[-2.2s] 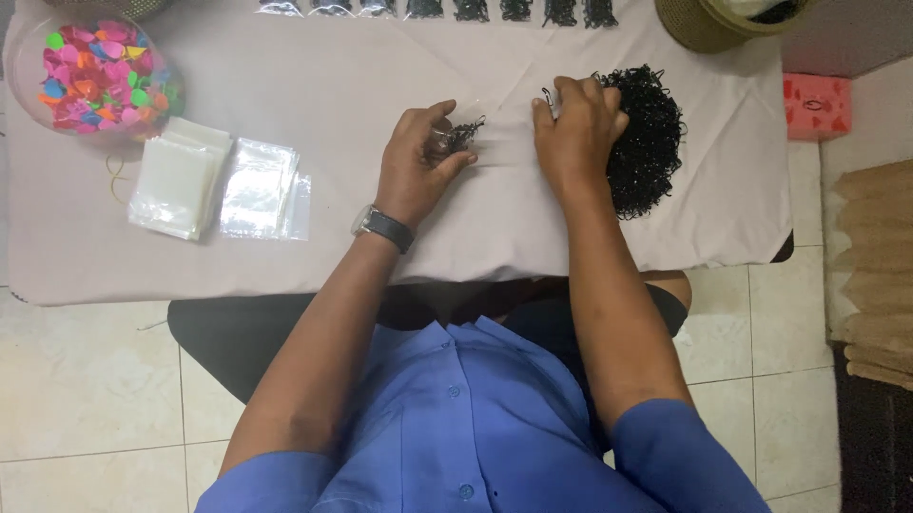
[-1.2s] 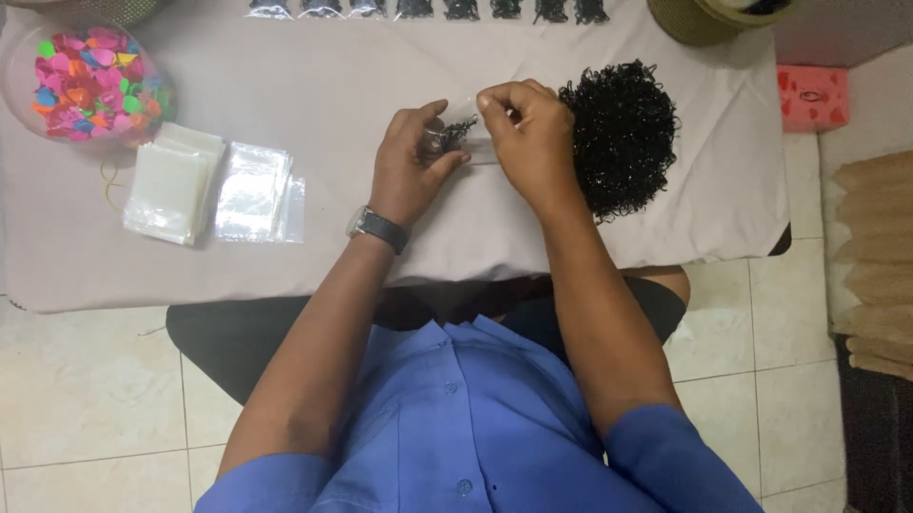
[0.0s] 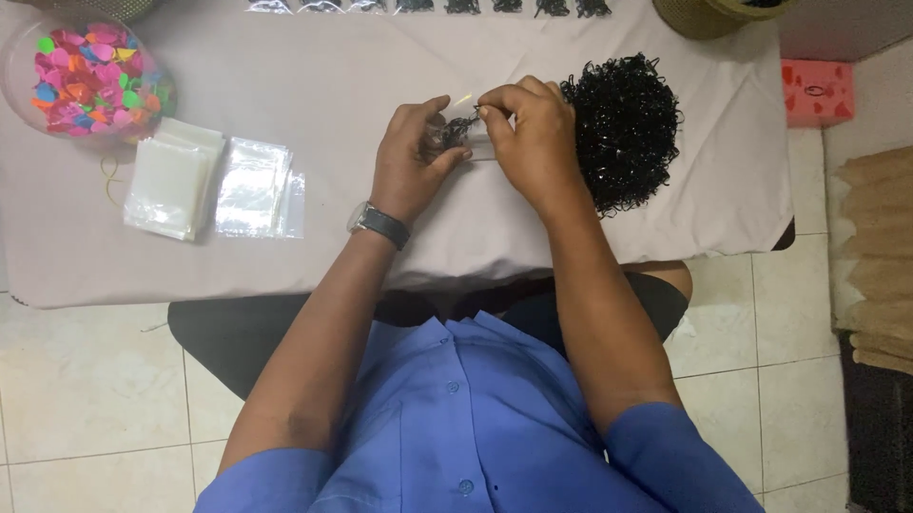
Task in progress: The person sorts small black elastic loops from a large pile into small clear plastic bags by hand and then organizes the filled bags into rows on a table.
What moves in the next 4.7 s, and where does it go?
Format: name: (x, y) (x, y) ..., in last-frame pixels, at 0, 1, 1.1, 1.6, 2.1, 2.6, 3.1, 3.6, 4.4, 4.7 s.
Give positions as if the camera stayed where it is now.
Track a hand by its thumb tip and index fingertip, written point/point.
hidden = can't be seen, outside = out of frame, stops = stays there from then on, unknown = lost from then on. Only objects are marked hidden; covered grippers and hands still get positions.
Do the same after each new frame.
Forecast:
pinch of black elastic loops: hidden hidden hidden (585, 119) (475, 110) (467, 107) hidden hidden hidden hidden
right hand: (484, 109)/(479, 104) (601, 145)/(591, 143) (599, 138)/(607, 124) (581, 122)/(582, 117) (483, 108)/(476, 101) (476, 107)/(473, 100) (516, 97)/(504, 82) (588, 129)/(589, 124) (563, 121)/(567, 103) (590, 139)/(587, 136)

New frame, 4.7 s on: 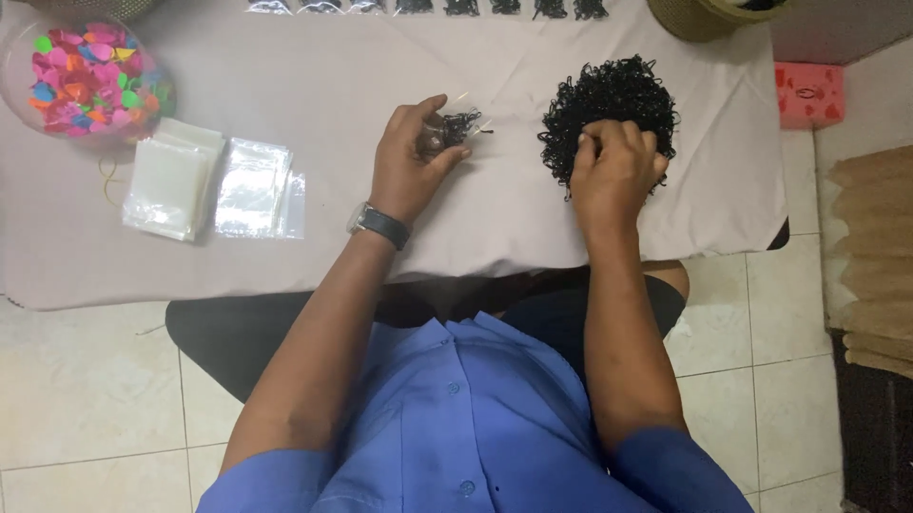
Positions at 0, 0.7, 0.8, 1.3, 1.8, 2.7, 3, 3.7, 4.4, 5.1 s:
small clear plastic bag of black loops: (455, 128) (451, 129) (451, 127) (449, 130) (448, 125) (453, 128) (450, 130) (445, 129) (434, 123) (427, 120)
pinch of black elastic loops: hidden hidden hidden hidden hidden (514, 108) (464, 114) hidden hidden hidden
left hand: (466, 151)/(444, 99) (464, 151)/(442, 99) (462, 150)/(443, 98) (465, 152)/(441, 99) (462, 148)/(440, 96) (464, 153)/(443, 99) (463, 153)/(442, 100) (463, 150)/(439, 97) (440, 132)/(435, 122) (435, 130)/(425, 114)
right hand: (587, 140)/(584, 138) (513, 106)/(507, 101) (489, 139)/(494, 122) (481, 105)/(476, 107) (580, 153)/(588, 143) (519, 97)/(527, 87) (474, 104)/(471, 98) (500, 105)/(482, 86) (485, 126)/(486, 106) (439, 175)/(440, 173)

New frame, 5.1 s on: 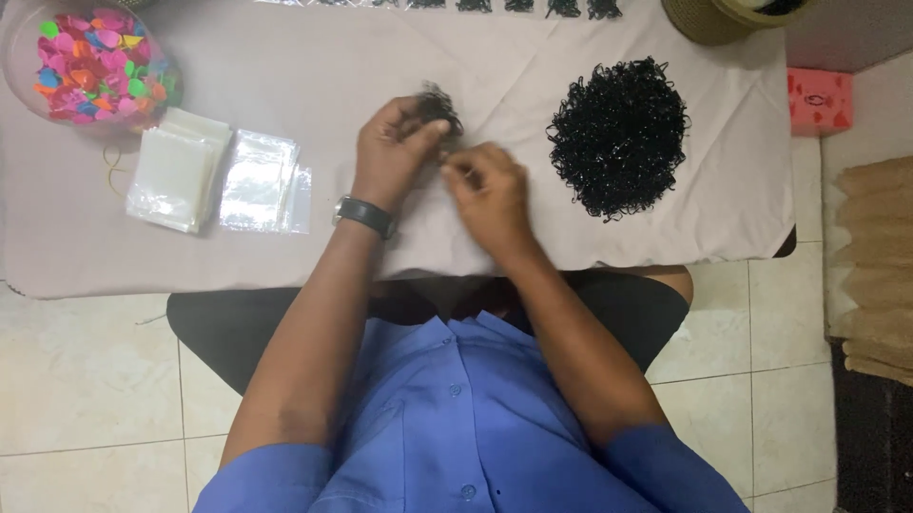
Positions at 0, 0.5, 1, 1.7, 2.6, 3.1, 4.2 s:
small clear plastic bag of black loops: (437, 114) (465, 132) (455, 118) (460, 124) (459, 124) (446, 114) (273, 30)
left hand: (445, 125)/(435, 109) (468, 147)/(465, 134) (455, 126)/(453, 119) (465, 143)/(457, 120) (461, 138)/(457, 104) (441, 116)/(434, 98) (331, 80)/(301, 54)
right hand: (447, 170)/(448, 168) (482, 98)/(481, 92) (465, 138)/(465, 127) (467, 141)/(469, 133) (477, 145)/(480, 112) (475, 159)/(488, 120) (471, 224)/(462, 206)

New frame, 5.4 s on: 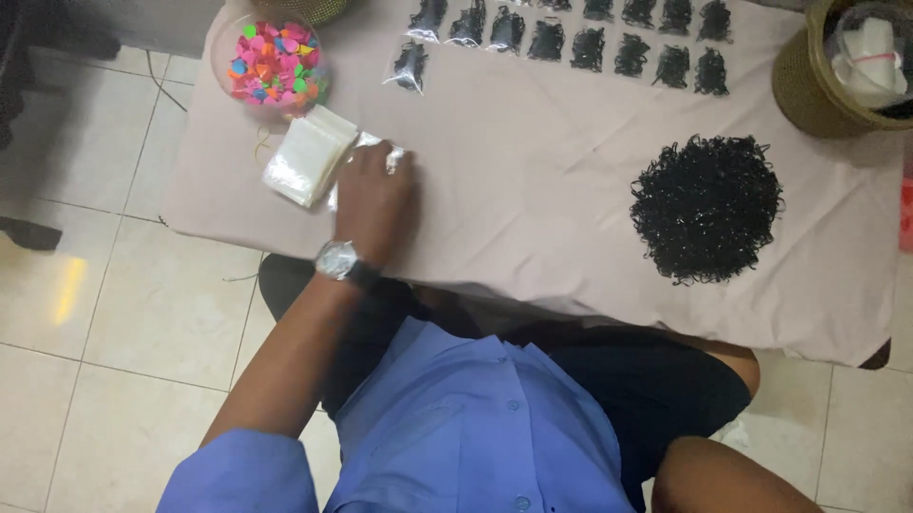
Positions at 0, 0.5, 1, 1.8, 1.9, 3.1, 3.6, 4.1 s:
small clear plastic bag: hidden (360, 173) (410, 201) (511, 231) (515, 233) (541, 245) (543, 204) (565, 203)
left hand: (407, 177)/(407, 164) (360, 196)/(361, 199) (413, 197)/(389, 180) (507, 242)/(503, 229) (506, 242)/(504, 230) (539, 253)/(557, 211) (564, 216)/(558, 166) (571, 222)/(568, 172)

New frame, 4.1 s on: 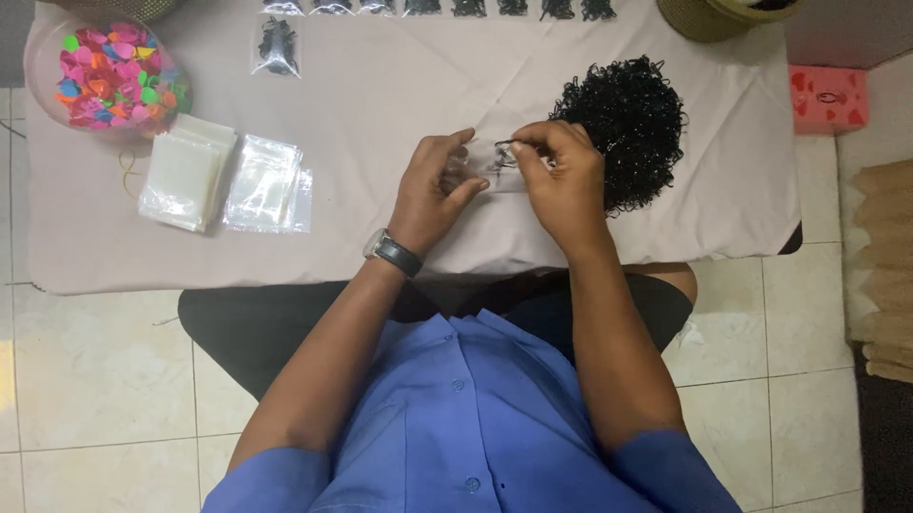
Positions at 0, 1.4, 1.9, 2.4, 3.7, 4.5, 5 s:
small clear plastic bag: (476, 162) (462, 168) (464, 168) (459, 151) (449, 141) stops
pinch of black elastic loops: hidden hidden hidden hidden (544, 128) (487, 120) (474, 123)
left hand: (487, 180)/(471, 129) (486, 179)/(466, 124) (487, 182)/(468, 123) (479, 166)/(467, 104) (474, 158)/(451, 100) (473, 165)/(457, 104) (474, 167)/(456, 105)
right hand: (518, 146)/(517, 137) (504, 165)/(504, 160) (497, 143)/(489, 135) (496, 119)/(487, 115) (551, 137)/(554, 130) (499, 114)/(498, 110) (485, 113)/(483, 111)

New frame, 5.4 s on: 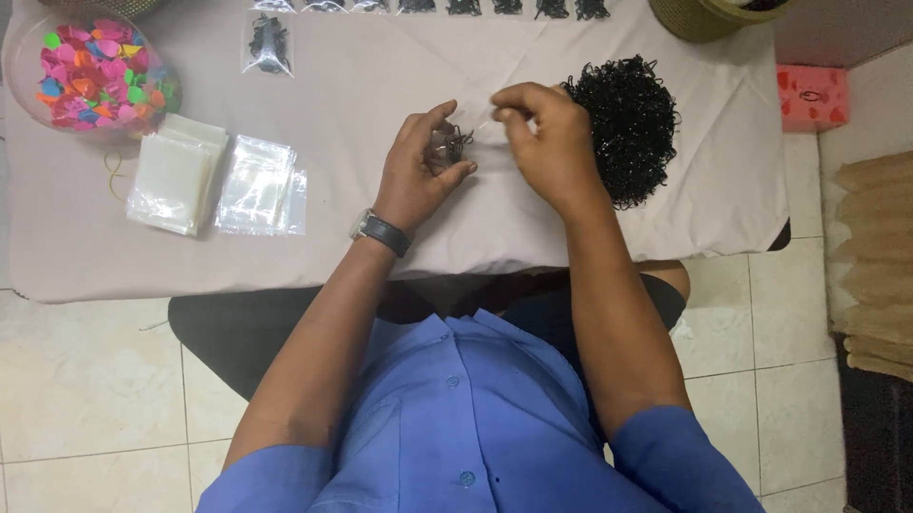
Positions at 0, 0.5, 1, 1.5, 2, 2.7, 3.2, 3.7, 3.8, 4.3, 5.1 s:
small clear plastic bag: (451, 145) (452, 144) (452, 147) (453, 145) (452, 144) (456, 145) (454, 144) (454, 145) (452, 142) (427, 120) (451, 141)
pinch of black elastic loops: hidden hidden hidden hidden (595, 145) (476, 121) (474, 123) (472, 130) hidden hidden hidden
left hand: (471, 166)/(453, 104) (473, 163)/(453, 102) (474, 165)/(454, 102) (472, 163)/(454, 101) (472, 165)/(454, 104) (472, 170)/(455, 105) (473, 170)/(457, 106) (473, 168)/(455, 104) (469, 160)/(451, 101) (450, 139)/(412, 83) (470, 164)/(448, 97)
right hand: (507, 114)/(495, 101) (586, 135)/(586, 130) (496, 122)/(491, 116) (575, 161)/(584, 147) (592, 149)/(601, 138) (491, 118)/(486, 100) (489, 121)/(484, 113) (489, 120)/(475, 108) (503, 118)/(489, 104) (448, 168)/(452, 169) (551, 129)/(563, 114)

